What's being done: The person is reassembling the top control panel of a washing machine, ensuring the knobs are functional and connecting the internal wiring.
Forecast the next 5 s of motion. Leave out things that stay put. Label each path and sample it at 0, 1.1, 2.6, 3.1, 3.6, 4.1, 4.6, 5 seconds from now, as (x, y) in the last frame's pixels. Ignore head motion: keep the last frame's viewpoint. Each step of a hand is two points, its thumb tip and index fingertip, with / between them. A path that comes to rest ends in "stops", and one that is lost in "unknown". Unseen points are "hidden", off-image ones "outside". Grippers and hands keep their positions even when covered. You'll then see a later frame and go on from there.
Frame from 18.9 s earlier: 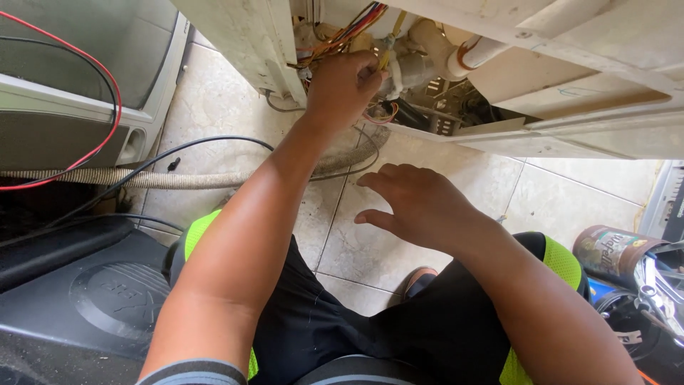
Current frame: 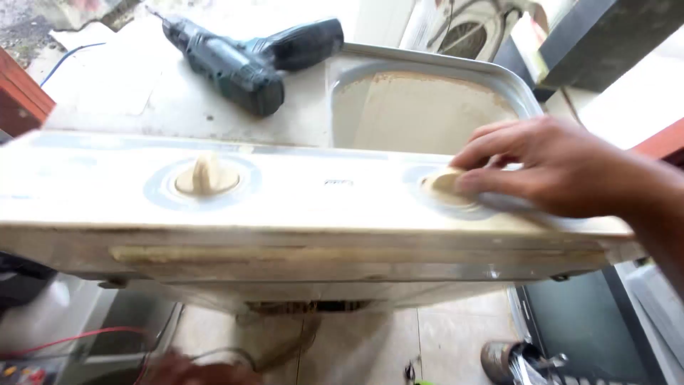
cream control knob: (449, 186) (501, 113) (501, 107) (521, 102) (499, 115) (502, 106) (495, 112) (522, 107)
left hand: (216, 290)/(199, 278) outside/(235, 12) (246, 27)/(240, 61) (245, 26)/(241, 63) (231, 20)/(234, 61) (233, 23)/(233, 59) (238, 20)/(231, 59) (239, 27)/(236, 62)
right hand: (463, 175)/(459, 175) (524, 127)/(526, 115) (500, 109)/(516, 148) (514, 96)/(527, 132) (513, 146)/(502, 101) (509, 139)/(528, 104) (481, 119)/(550, 123) (540, 12)/(545, 42)

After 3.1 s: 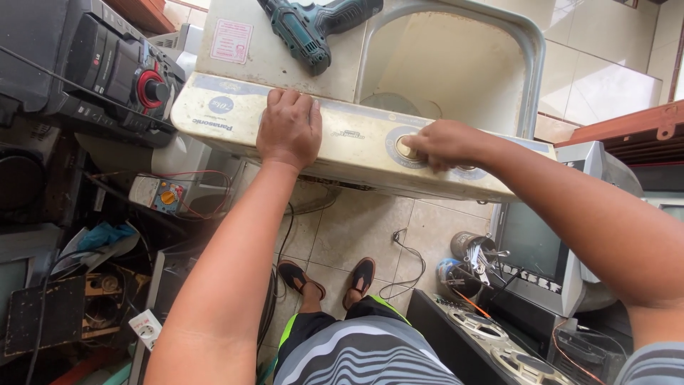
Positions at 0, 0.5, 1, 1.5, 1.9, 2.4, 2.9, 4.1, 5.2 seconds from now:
right hand: (406, 145)/(419, 155) (412, 160)/(415, 138) (406, 158)/(424, 142) (401, 147)/(434, 150) (415, 121)/(428, 123) (407, 149)/(417, 141) (407, 148)/(436, 148) (419, 135)/(431, 143) (415, 160)/(401, 142)

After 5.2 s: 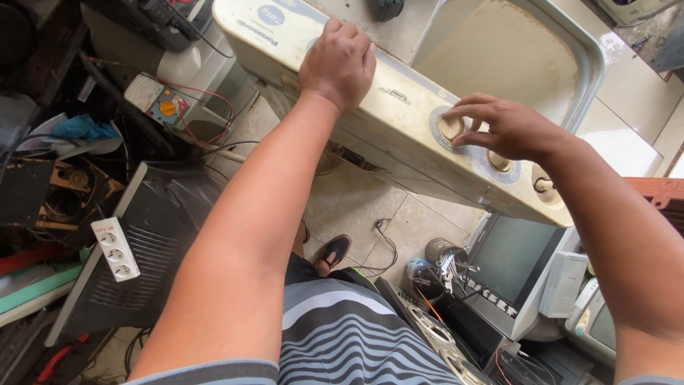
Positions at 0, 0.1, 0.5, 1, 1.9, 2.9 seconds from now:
left hand: (372, 47)/(364, 53) (372, 47)/(365, 54) (371, 50)/(365, 55) (371, 50)/(364, 56) (372, 48)/(367, 54) (275, 189)/(270, 184)
right hand: (454, 143)/(444, 122) (452, 140)/(449, 121) (448, 138)/(463, 127) (444, 122)/(475, 145) (470, 124)/(478, 133) (483, 113)/(493, 94)

